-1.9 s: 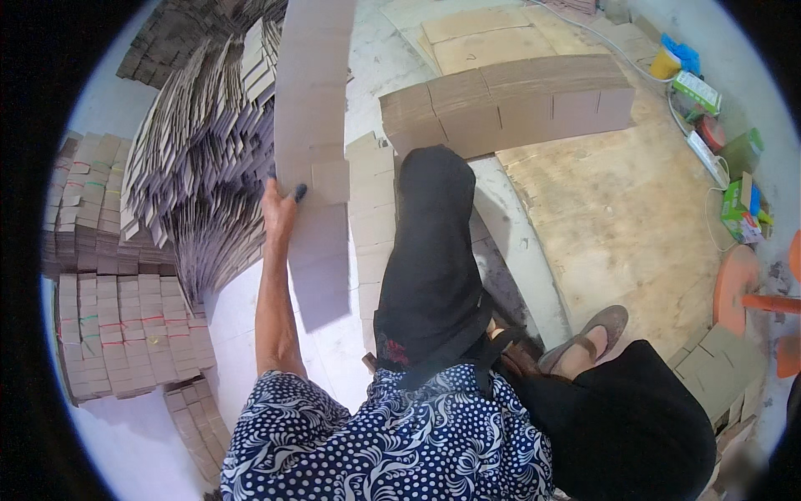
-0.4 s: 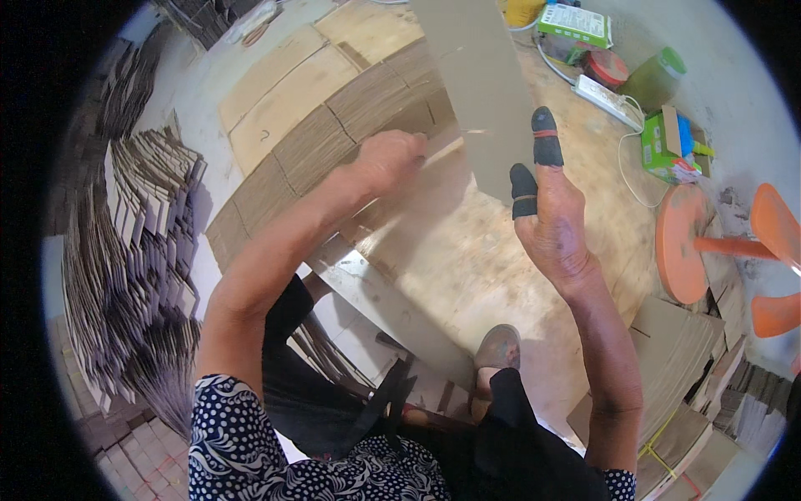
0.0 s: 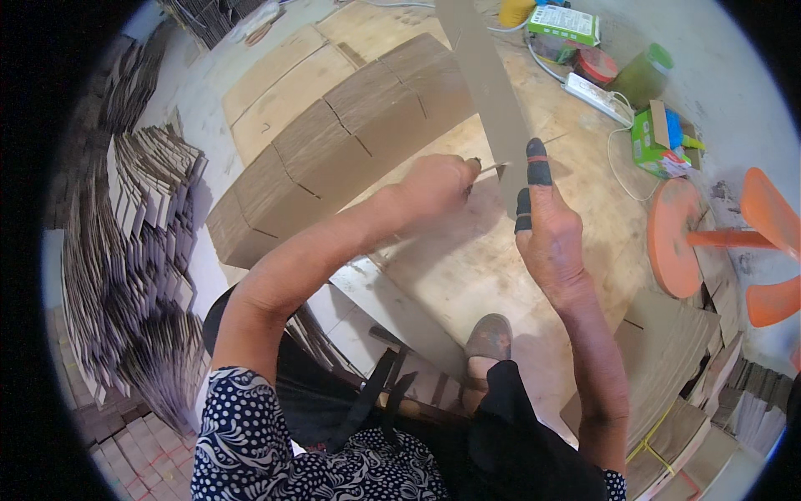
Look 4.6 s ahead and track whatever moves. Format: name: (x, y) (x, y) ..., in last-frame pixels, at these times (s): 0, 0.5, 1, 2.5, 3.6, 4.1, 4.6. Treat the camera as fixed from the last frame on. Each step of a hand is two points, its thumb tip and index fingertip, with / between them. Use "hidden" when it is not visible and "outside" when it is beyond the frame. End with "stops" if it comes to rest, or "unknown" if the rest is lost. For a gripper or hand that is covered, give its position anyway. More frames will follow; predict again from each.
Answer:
short slotted cardboard strip: (491, 100) (523, 163) (533, 136) (536, 184) (548, 185) (536, 201) (602, 153)
long slotted cardboard strip: (388, 215) (435, 274) (427, 285) (453, 282) (477, 306) (471, 309) (512, 276)
long slotted cardboard strip: hidden (368, 150) (379, 162) (439, 253) (470, 264) (464, 271) (497, 219)
long slotted cardboard strip: hidden hidden hidden hidden (432, 207) (446, 192) (477, 163)
left hand: (461, 192)/(465, 179) (428, 144)/(416, 107) (377, 148)/(367, 143) (502, 218)/(501, 201) (440, 198)/(440, 192) (492, 186)/(503, 170) (392, 348)/(401, 303)
right hand: (531, 210)/(535, 152) (567, 221)/(577, 189) (553, 219)/(563, 165) (552, 237)/(555, 198) (568, 265)/(575, 208) (557, 258)/(552, 217) (634, 202)/(630, 179)

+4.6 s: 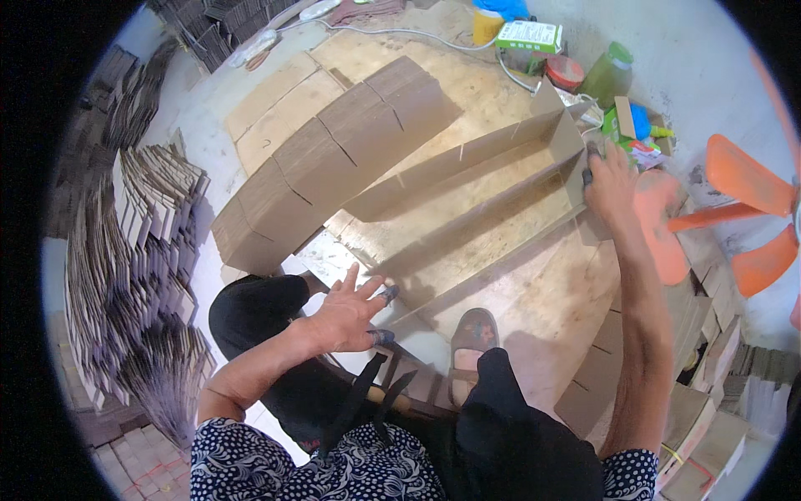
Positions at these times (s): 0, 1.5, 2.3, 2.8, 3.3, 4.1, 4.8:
short slotted cardboard strip: (569, 150) (575, 206) stops
long slotted cardboard strip: (488, 266) (446, 316) (448, 319) (443, 316) (508, 287) stops
long slotted cardboard strip: (476, 219) (425, 260) (425, 260) (425, 260) (504, 222) (434, 259) (434, 259)
long slotted cardboard strip: (451, 165) (383, 219) (383, 219) (383, 219) (383, 219) (470, 171) (397, 225)
short slotted cardboard strip: hidden (479, 223) (468, 230) (459, 222) (452, 227) (438, 222) (436, 252)
left hand: (379, 336)/(387, 295) (425, 320)/(431, 312) (426, 319)/(432, 312) (423, 317)/(425, 309) (422, 290)/(425, 265) (381, 210)/(382, 202) (392, 209)/(391, 195)
right hand: (601, 189)/(595, 168) (530, 280)/(536, 239) (516, 293)/(513, 248) (511, 302)/(503, 269) (493, 316)/(489, 294) (481, 306)/(476, 289) (537, 311)/(550, 293)

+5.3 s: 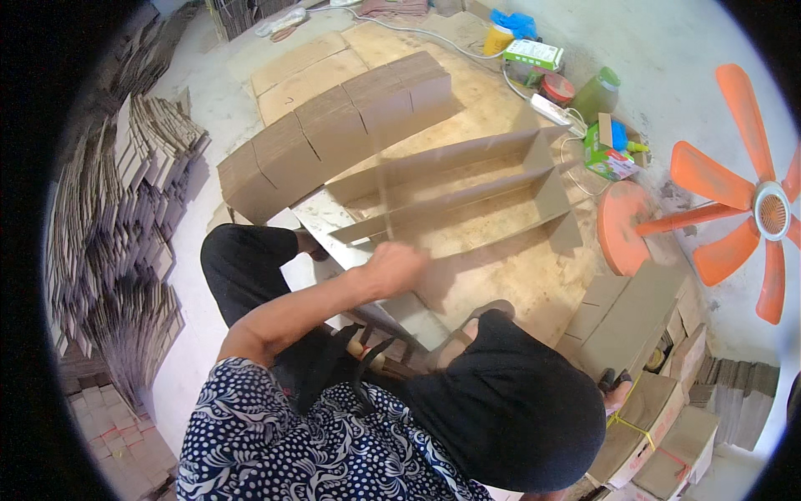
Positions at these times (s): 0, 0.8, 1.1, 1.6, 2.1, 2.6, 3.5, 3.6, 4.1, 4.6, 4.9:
long slotted cardboard strip: (469, 248) (448, 266) (442, 268) (436, 266) (436, 266) (490, 250) (484, 266) (486, 267) (481, 263) (473, 259) (473, 273)
short slotted cardboard strip: (632, 319) (482, 186) (431, 184) (408, 186) (409, 207) stops
short slotted cardboard strip: hidden hidden (485, 143) (485, 143) (485, 189) (541, 192) (592, 232) (546, 206) (483, 187) (454, 191) (446, 195)
left hand: (413, 271)/(415, 264) (402, 281)/(405, 271) (403, 281)/(407, 270) (404, 282)/(408, 271) (397, 286)/(403, 270) (455, 261)/(454, 253) (446, 275)/(447, 267) (449, 278)/(449, 269) (449, 278)/(449, 270) (449, 274)/(449, 266) (442, 286)/(445, 275)
right hand: (609, 370)/(617, 368) (544, 222)/(539, 202) (512, 223)/(491, 182) (476, 229)/(466, 217) (501, 228)/(502, 220) (576, 207)/(578, 199) (618, 286)/(619, 277) (596, 256)/(595, 239) (531, 216)/(518, 195) (503, 247)/(498, 237) (502, 252)/(497, 242)

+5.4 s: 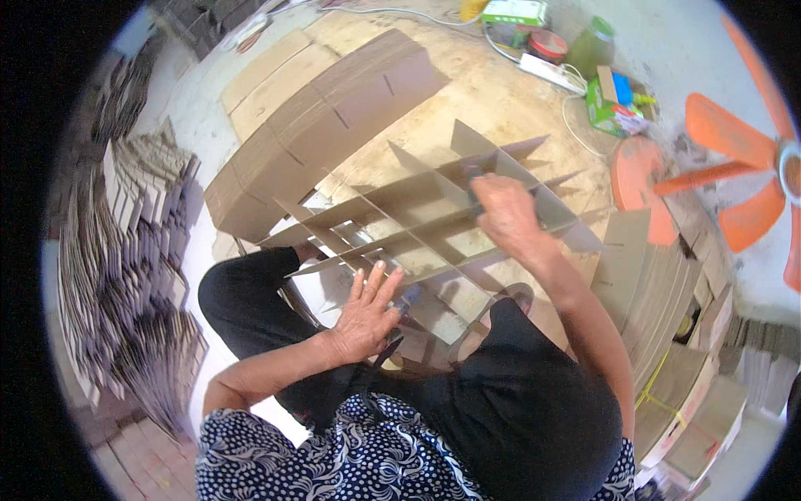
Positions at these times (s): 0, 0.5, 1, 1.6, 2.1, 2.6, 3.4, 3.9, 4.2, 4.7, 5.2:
long slotted cardboard strip: (463, 267) (465, 263) (185, 159) hidden hidden hidden hidden hidden hidden hidden hidden
short slotted cardboard strip: hidden (623, 260) (665, 263) (551, 121) (453, 60) (457, 56) (478, 87) (481, 109) (477, 93) (480, 93) (492, 119)
long slotted cardboard strip: hidden hidden hidden (324, 138) (355, 111) (356, 103) (395, 174) (412, 190) (392, 195) (413, 204) (438, 206)
long slotted cardboard strip: hidden hidden hidden hidden hidden hidden hidden (356, 124) (353, 129) (395, 176) (422, 186)
left hand: (386, 329)/(400, 302) (417, 261)/(423, 255) (172, 248)/(161, 249) (261, 168)/(255, 153) (352, 103)/(345, 91) (343, 77)/(348, 69) (450, 161)/(455, 149) (368, 95)/(364, 78) (359, 99)/(357, 94) (428, 144)/(429, 138) (466, 154)/(469, 146)
right hand: (486, 209)/(480, 197) (592, 328)/(602, 324) (627, 312)/(639, 301) (570, 200)/(596, 172) (479, 129)/(482, 96) (474, 122)/(480, 69) (504, 175)/(508, 128) (510, 149)/(507, 115) (501, 153)/(504, 109) (515, 172)/(514, 116) (517, 184)/(513, 145)

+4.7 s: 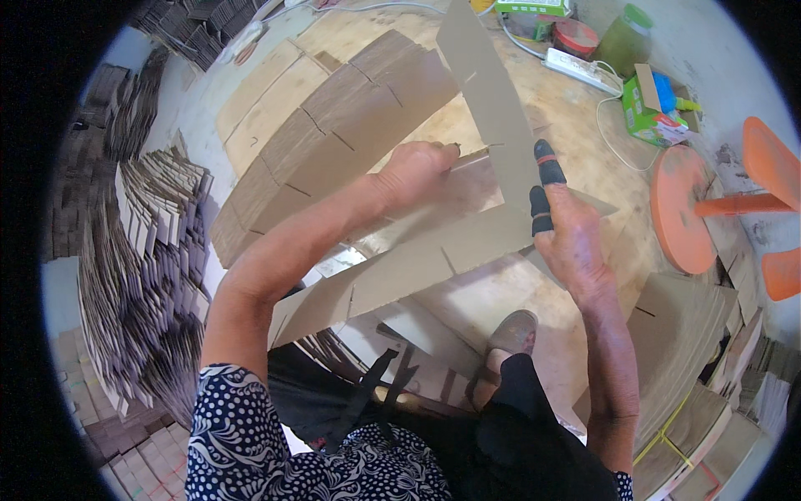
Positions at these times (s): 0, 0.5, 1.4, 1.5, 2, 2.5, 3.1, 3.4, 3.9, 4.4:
short slotted cardboard strip: (498, 119) (516, 146) (520, 162) (528, 158) (513, 159) (503, 165) (603, 145) stops
long slotted cardboard strip: (419, 266) (453, 254) (452, 281) (455, 285) (468, 292) (452, 297) (511, 257) (526, 251) (520, 252) (486, 271)
long slotted cardboard strip: (407, 207) (436, 224) (429, 251) (438, 251) (442, 259) (439, 262) (482, 213) stops
long slotted cardboard strip: hidden hidden (357, 120) (373, 140) (415, 173) (380, 194) (450, 145) stops
short slotted cardboard strip: hidden hidden hidden hidden hidden hidden hidden (656, 334) (669, 279) (463, 228)
left hand: (440, 174)/(441, 166) (485, 189)/(489, 178) (334, 127)/(337, 124) (348, 141)/(353, 137) (409, 173)/(419, 162) (449, 210)/(461, 194) (382, 341)/(384, 304) (401, 330)/(406, 321) (412, 329)/(417, 318) (443, 312)/(445, 304)
right hand: (545, 218)/(544, 150) (547, 222)/(543, 175) (549, 230)/(552, 169) (551, 230)/(556, 170) (558, 237)/(545, 187) (551, 230)/(536, 188) (651, 307)/(660, 282) (629, 392)/(652, 383) (649, 366)/(669, 349) (543, 288)/(543, 241)

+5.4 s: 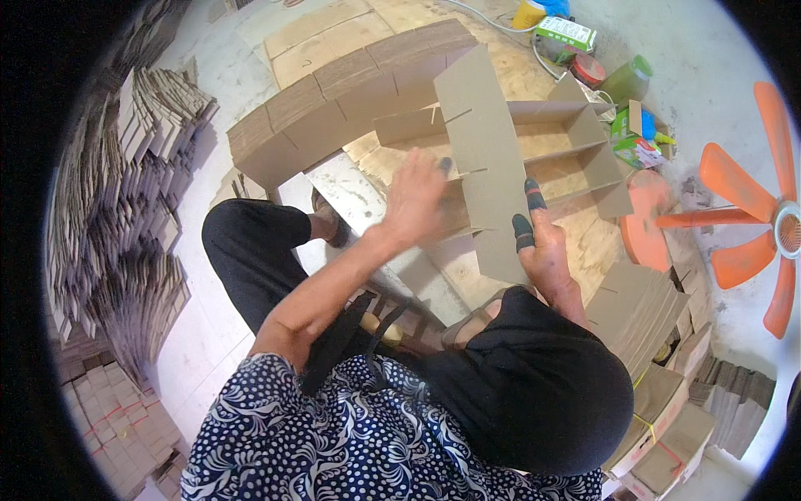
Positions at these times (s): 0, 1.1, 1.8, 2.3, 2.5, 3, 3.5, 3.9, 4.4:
long slotted cardboard strip: (466, 234) (466, 234) (466, 234) (466, 234) (466, 234) (466, 234) (466, 234) (466, 234) (521, 227)
long slotted cardboard strip: (453, 188) (518, 173) stops
long slotted cardboard strip: (419, 125) (500, 119) (496, 121) (489, 128) (488, 128) (501, 117) (499, 143) (489, 125) (489, 125)
short slotted cardboard strip: (486, 163) (466, 155) (455, 154) (454, 155) (454, 157) (447, 159) (457, 184) (440, 172) (412, 160)
short slotted cardboard strip: hidden hidden hidden hidden hidden hidden hidden (618, 323) (645, 317)
left hand: (435, 190)/(440, 182) (408, 135)/(415, 131) (411, 141)/(417, 135) (405, 142)/(409, 134) (406, 153)/(407, 146) (394, 144)/(395, 140) (412, 150)/(412, 145) (373, 111)/(384, 92) (445, 229)/(446, 223)
right hand: (522, 229)/(529, 187) (502, 249)/(501, 229) (495, 230)/(487, 201) (483, 234)/(481, 207) (486, 234)/(485, 214) (470, 225)/(468, 218) (472, 244)/(470, 232) (588, 314)/(605, 300) (607, 356)/(615, 355)

